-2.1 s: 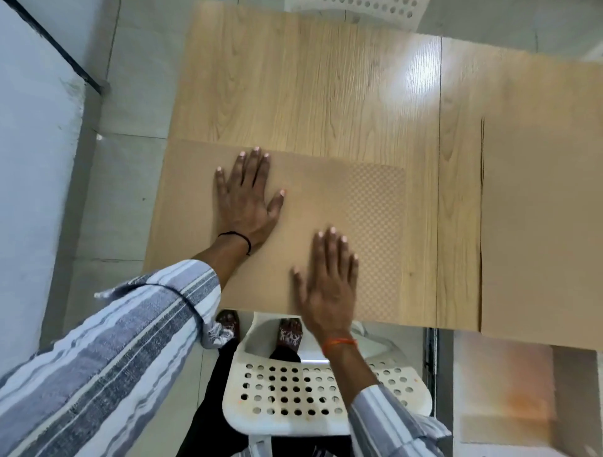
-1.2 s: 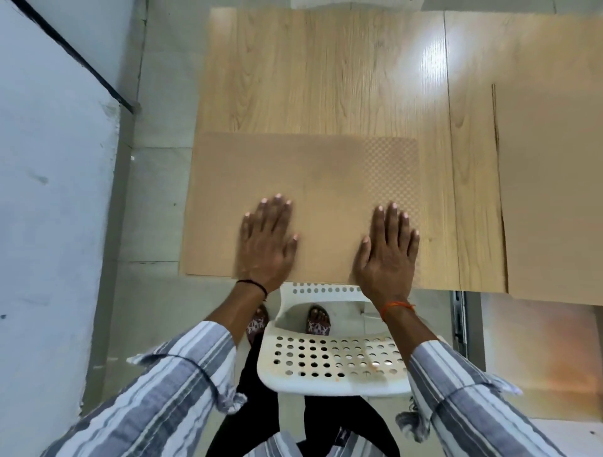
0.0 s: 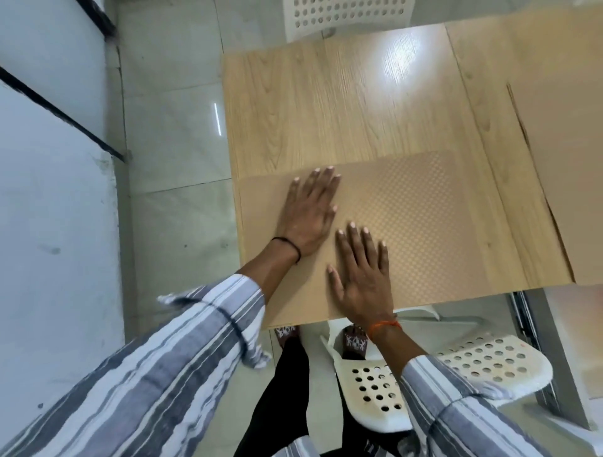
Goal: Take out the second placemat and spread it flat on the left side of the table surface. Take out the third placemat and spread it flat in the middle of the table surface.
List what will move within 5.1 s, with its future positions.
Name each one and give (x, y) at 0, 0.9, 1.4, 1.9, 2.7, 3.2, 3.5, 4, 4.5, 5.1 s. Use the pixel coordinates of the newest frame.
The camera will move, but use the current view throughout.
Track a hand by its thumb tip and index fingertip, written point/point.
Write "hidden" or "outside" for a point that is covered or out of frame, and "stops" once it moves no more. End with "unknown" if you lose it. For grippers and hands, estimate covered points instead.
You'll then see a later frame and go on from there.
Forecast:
tan textured placemat: (573, 174) (573, 174) (573, 174) (571, 175) (584, 172) (592, 170) (564, 184) (526, 192) (516, 203) (461, 183)
left hand: (333, 205)/(333, 175) (287, 213)/(277, 183) (469, 207)/(468, 207) (592, 226)/(576, 225) (579, 231)/(569, 233) outside (589, 225)/(598, 220) (546, 200)/(543, 207) (532, 207)/(546, 179) (463, 179)/(449, 163)
right hand: (334, 266)/(346, 231) (326, 266)/(340, 229) (507, 242)/(501, 225) outside outside outside outside outside outside outside

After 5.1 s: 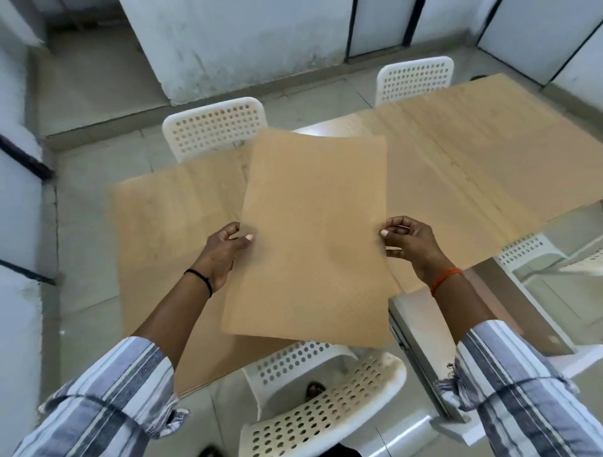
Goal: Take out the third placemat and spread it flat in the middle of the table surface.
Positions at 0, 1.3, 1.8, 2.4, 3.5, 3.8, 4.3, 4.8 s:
tan textured placemat: (314, 236) (133, 204) (151, 179) (160, 170) (179, 177) (181, 167) (180, 154) (181, 156)
left hand: (256, 236)/(254, 227) (87, 179)/(98, 170) (133, 155)/(144, 155) (158, 151)/(172, 154) (196, 150)/(201, 158) (201, 149)/(199, 156) (214, 137)/(213, 144) (210, 141)/(219, 145)
right hand: (382, 235)/(384, 228) (194, 214)/(195, 209) (193, 206)/(200, 204) (149, 210)/(182, 216) (158, 203)/(180, 212) (164, 169)/(180, 183) (161, 159)/(170, 169) (155, 162)/(172, 172)

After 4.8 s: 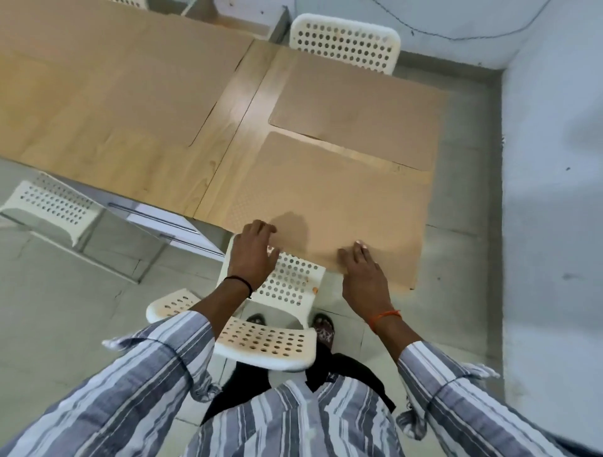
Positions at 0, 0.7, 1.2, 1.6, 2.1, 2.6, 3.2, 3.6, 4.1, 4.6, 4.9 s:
tan textured placemat: (332, 205) (324, 196) (326, 197) (324, 197) (325, 196) (329, 194) stops
left hand: (278, 248)/(273, 233) (278, 245)/(283, 212) (279, 245)/(284, 212) (279, 245)/(283, 213) (286, 214)/(285, 207) (329, 192)/(335, 155) (333, 176)/(336, 148) stops
right hand: (356, 279)/(343, 250) (359, 278)/(341, 236) (357, 274)/(340, 237) (344, 265)/(341, 238) (353, 263)/(367, 239) (352, 203)/(362, 179) (347, 175)/(356, 156) (351, 177)/(360, 158) (398, 190)/(423, 183) (353, 230)/(376, 212) (384, 240)/(413, 226)

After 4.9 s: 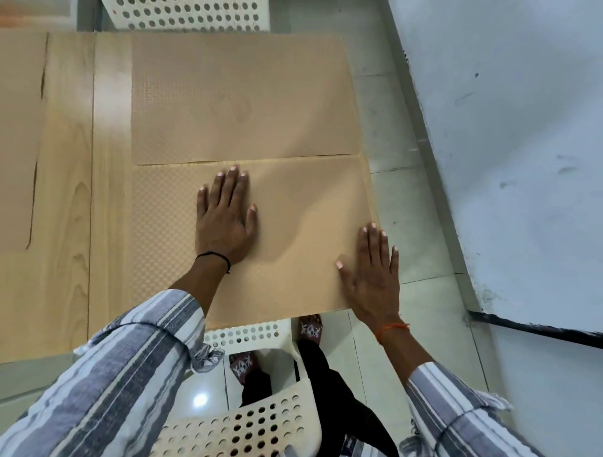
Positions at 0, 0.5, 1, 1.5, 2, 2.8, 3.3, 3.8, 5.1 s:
left hand: (249, 206)/(239, 173) (243, 208)/(238, 174) (204, 197)/(188, 169) (238, 199)/(228, 168) (188, 224)/(156, 199) (196, 266)/(171, 237) (155, 292)/(135, 262) (155, 293)/(136, 262) (35, 425)/(59, 398)
right hand: (344, 261)/(368, 231) (286, 209)/(293, 180) (285, 209)/(292, 178) (290, 208)/(293, 177) (289, 210)/(293, 179) (238, 271)/(249, 234) (188, 308)/(201, 267) (322, 283)/(336, 249) (155, 416)/(136, 395)

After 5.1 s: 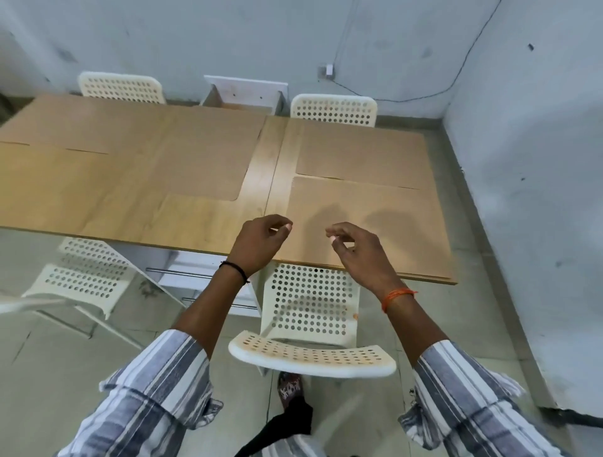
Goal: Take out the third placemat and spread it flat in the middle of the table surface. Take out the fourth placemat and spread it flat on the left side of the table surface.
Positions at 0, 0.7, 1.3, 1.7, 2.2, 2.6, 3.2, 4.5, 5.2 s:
tan textured placemat: (207, 153) (207, 153) (207, 153) (207, 153) (209, 149) (213, 153) (177, 142) (0, 191) (2, 188)
left hand: (288, 225)/(291, 225) (172, 228)/(181, 230) (113, 185)/(122, 192) (137, 158)/(144, 162) (166, 138)/(160, 139) (163, 141)/(168, 140) (121, 137)/(124, 136) outside outside
right hand: (336, 239)/(327, 230) (226, 233)/(219, 228) (180, 201)/(188, 190) (205, 168)/(219, 159) (235, 150)/(254, 149) (243, 153)/(252, 150) (216, 135)/(217, 128) (47, 156)/(42, 153) (8, 195)/(7, 181)

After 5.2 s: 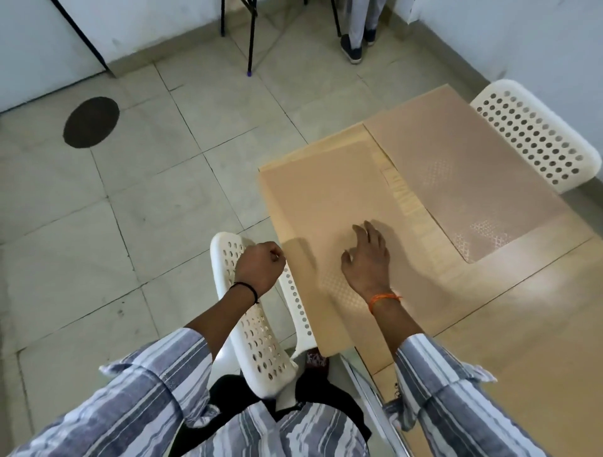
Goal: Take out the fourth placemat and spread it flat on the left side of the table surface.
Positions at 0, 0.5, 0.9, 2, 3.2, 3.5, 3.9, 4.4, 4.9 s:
tan textured placemat: (349, 240) (342, 223) (341, 219) (348, 205) (350, 201) stops
left hand: (280, 256)/(284, 259) (297, 260)/(320, 229) (291, 250)/(318, 219) (305, 217)/(335, 192) (345, 207)/(391, 175) (346, 207)/(395, 174) (376, 199)/(396, 172) (377, 200)/(392, 173) (375, 200)/(390, 175)
right hand: (347, 253)/(356, 228) (289, 286)/(332, 260) (318, 300)/(355, 273) (317, 247)/(357, 240) (374, 195)/(396, 184) (378, 196)/(402, 190) (404, 225)/(437, 231) (405, 245)/(441, 264) (351, 258)/(387, 269)

